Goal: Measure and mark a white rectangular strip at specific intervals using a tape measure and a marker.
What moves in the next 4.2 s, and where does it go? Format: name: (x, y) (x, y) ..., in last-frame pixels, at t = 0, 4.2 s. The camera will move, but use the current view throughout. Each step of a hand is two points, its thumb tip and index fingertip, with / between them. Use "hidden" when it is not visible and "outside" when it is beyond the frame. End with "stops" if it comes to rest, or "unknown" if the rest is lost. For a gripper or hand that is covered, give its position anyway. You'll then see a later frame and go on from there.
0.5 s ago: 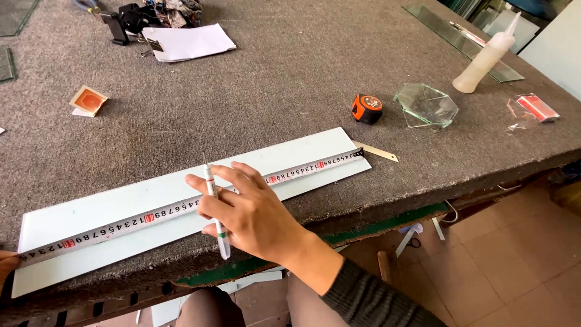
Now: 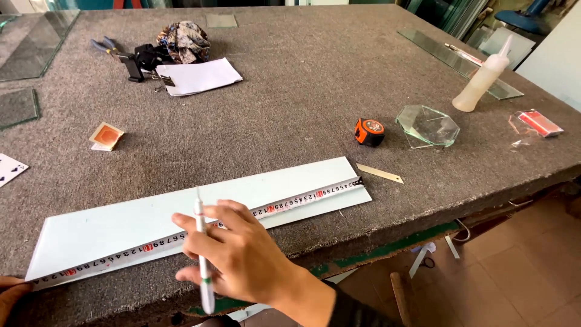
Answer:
white marker pen with green band: (203, 253) (358, 183)
black and red tape measure with extended blade: (172, 240) (193, 228)
left hand: (31, 278)/(31, 278) (17, 271)/(13, 270)
right hand: (177, 278)/(189, 250) (332, 186)/(339, 182)

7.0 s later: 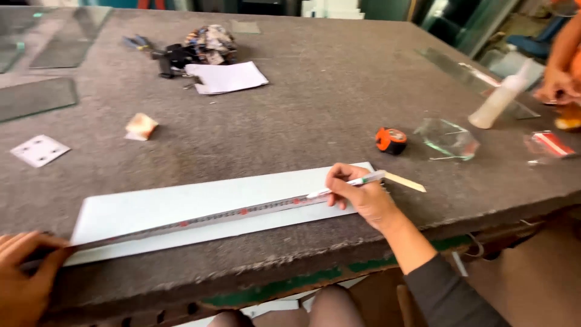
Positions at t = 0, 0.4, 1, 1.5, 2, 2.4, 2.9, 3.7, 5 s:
white marker pen with green band: (348, 184) (298, 197) (292, 203) (291, 204) (290, 205) (290, 202) (244, 204) (232, 212) (233, 205)
black and red tape measure with extended blade: (218, 216) (207, 217) (206, 216) (207, 216) (207, 216) (207, 216) (194, 218) (196, 218) (190, 220)
left hand: (71, 244)/(70, 248) (64, 251)/(62, 253) (53, 249)/(62, 251) (57, 249)/(63, 250) (56, 249)/(62, 249) (55, 249)/(61, 251) (66, 249)/(60, 250) stops
right hand: (326, 182)/(329, 188) (276, 196)/(278, 200) (268, 205)/(280, 211) (268, 205)/(278, 212) (268, 206)/(278, 213) (269, 202)/(281, 209) (217, 205)/(228, 213) (207, 214)/(218, 218) (207, 205)/(214, 207)

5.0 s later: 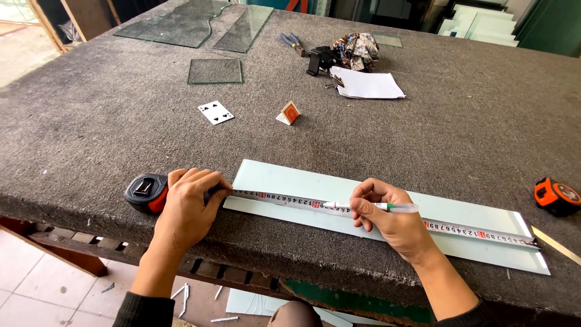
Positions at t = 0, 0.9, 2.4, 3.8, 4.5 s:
white marker pen with green band: (372, 206) (309, 201) (315, 197) outside (569, 247)
black and red tape measure with extended blade: (322, 205) (315, 202) (314, 201) (332, 195) (331, 198)
left hand: (230, 193)/(227, 193) (232, 189)/(227, 189) (232, 188)/(228, 189) (223, 177)/(221, 180) (226, 178)/(221, 179)
right hand: (349, 198)/(351, 201) (293, 198)/(295, 201) (300, 192)/(300, 196) outside (554, 235)/(547, 240)

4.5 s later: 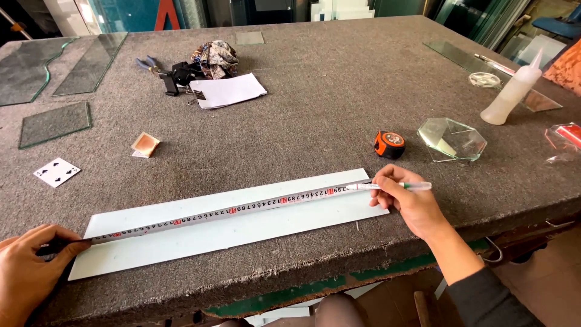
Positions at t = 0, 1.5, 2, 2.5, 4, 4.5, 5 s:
white marker pen with green band: (389, 186) (381, 179) (380, 181) (381, 182) (331, 190) stops
right hand: (377, 181)/(376, 186) (362, 176)/(367, 182) (361, 177)/(366, 183) (363, 178)/(370, 186) (314, 190)/(324, 196) stops

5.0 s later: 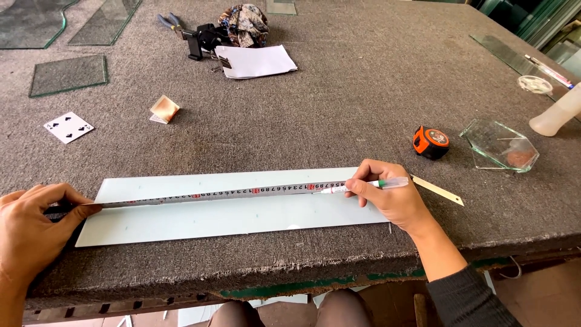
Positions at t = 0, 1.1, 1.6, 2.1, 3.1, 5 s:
white marker pen with green band: (366, 186) (365, 180) (309, 185) (309, 183) (307, 186) (302, 177)
left hand: (99, 204)/(88, 208) (101, 206)/(92, 208) (102, 206)/(90, 208) (100, 207)/(89, 208) (100, 206)/(90, 207) (124, 193)/(120, 199)
right hand: (346, 184)/(356, 191) (349, 175)/(349, 181) (296, 178)/(291, 186) (299, 178)/(294, 186) (295, 181)/(291, 187) (291, 170)/(287, 174)

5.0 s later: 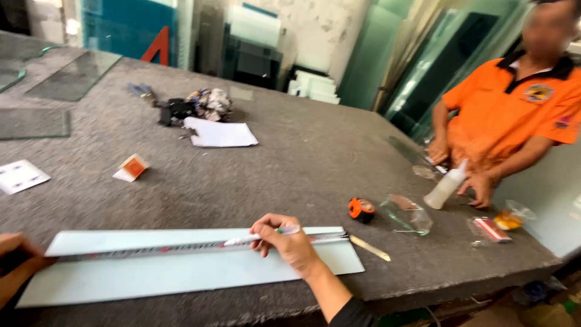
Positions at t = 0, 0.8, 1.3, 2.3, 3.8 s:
white marker pen with green band: (263, 236) (220, 238) (222, 238) (224, 235) (156, 242)
black and red tape measure with extended blade: (186, 247) (182, 244) (185, 243) (188, 244) (174, 239)
left hand: (54, 257)/(46, 264) (60, 254)/(47, 255) stops
right hand: (254, 229)/(250, 233) (212, 231)/(208, 235) (213, 233)/(210, 236) (215, 228)/(210, 234) (141, 240)/(140, 240)

